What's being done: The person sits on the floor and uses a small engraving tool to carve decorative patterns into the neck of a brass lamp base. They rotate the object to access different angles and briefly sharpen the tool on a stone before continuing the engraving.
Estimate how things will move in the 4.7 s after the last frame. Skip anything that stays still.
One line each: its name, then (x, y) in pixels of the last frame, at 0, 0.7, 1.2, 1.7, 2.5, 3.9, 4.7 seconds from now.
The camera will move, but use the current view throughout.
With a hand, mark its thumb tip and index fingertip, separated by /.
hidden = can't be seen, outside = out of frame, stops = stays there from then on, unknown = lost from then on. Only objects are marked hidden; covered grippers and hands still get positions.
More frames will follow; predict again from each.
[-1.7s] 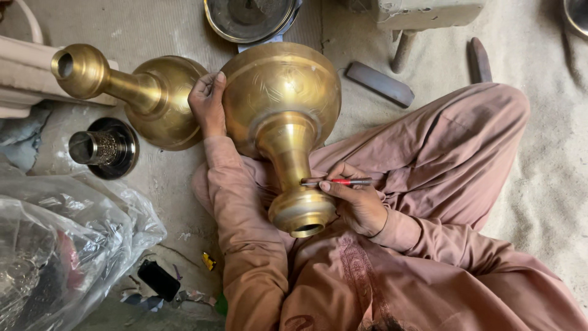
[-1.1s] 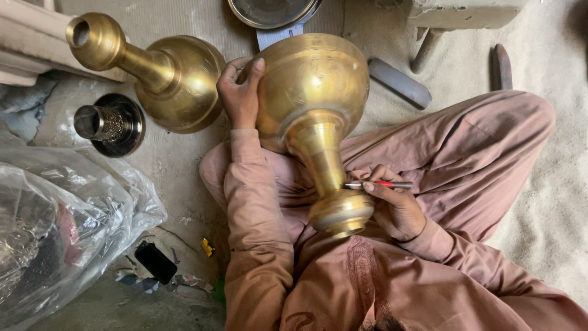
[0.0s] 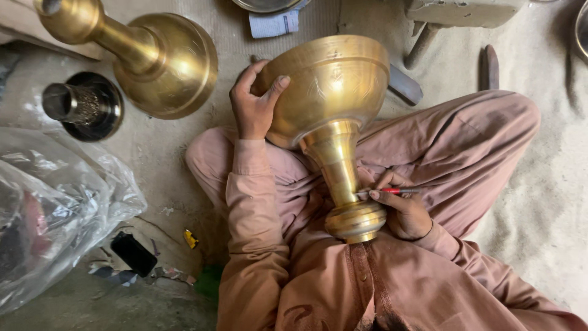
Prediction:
red-handled engraving tool: (390, 191) (357, 168) (363, 162) (365, 158) (371, 160) (375, 220) (395, 201)
left hand: (284, 79)/(270, 66) (283, 83)/(268, 56) (284, 83)/(269, 56) (285, 84)/(270, 57) (286, 85)/(272, 57) (263, 101)/(255, 76) (330, 67)/(332, 39)
right hand: (374, 191)/(380, 190) (351, 165)/(347, 155) (350, 160)/(349, 148) (350, 156)/(355, 147) (356, 165)/(365, 158) (359, 221)/(364, 219) (379, 198)/(386, 198)

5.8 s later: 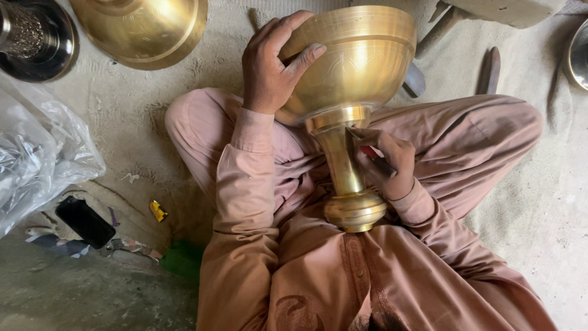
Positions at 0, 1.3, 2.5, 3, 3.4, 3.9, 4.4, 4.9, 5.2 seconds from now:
brass lamp base: (339, 107) (339, 110) (338, 105) (353, 102) (353, 104) (351, 104) (362, 105) stops
red-handled engraving tool: (371, 154) (383, 168) (385, 201) (400, 187) (400, 184) (400, 188) (408, 182) (385, 158) (388, 155)
left hand: (323, 49)/(308, 14) (326, 51)/(310, 16) (259, 83)/(247, 78) (374, 28)/(337, 16) (375, 32)/(343, 12) (298, 56)/(287, 42) (328, 47)/(311, 24) (335, 50)/(319, 16) (336, 49)/(320, 15)
right hand: (360, 151)/(362, 141) (368, 172)/(376, 167) (366, 197)/(373, 195) (390, 183)/(395, 184) (388, 181)/(394, 181) (387, 184)/(393, 184) (390, 176)/(397, 177) (376, 153)/(380, 146) (377, 150)/(380, 143)

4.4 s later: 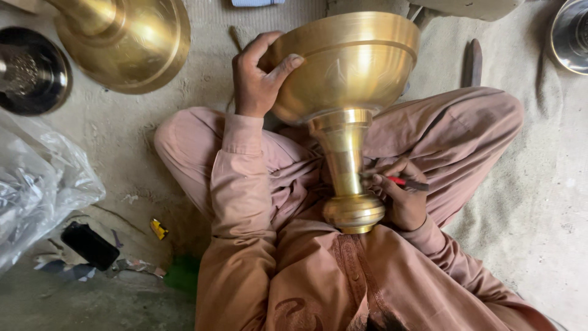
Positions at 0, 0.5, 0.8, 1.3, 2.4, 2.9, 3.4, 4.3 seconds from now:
red-handled engraving tool: (395, 180) (368, 158) (370, 155) (377, 154) (388, 188) (392, 190) (403, 189) (370, 162)
left hand: (300, 57)/(283, 37) (307, 59)/(290, 28) (308, 59)/(291, 28) (308, 60)/(291, 30) (307, 63)/(291, 32) (292, 67)/(281, 37) (308, 51)/(288, 42) (317, 46)/(294, 27)
right hand: (378, 176)/(384, 176) (359, 155)/(362, 147) (359, 151)/(361, 144) (363, 151)/(368, 147) (373, 193)/(385, 189) (375, 191)/(381, 189) (395, 187)/(401, 184) (355, 157)/(357, 151)

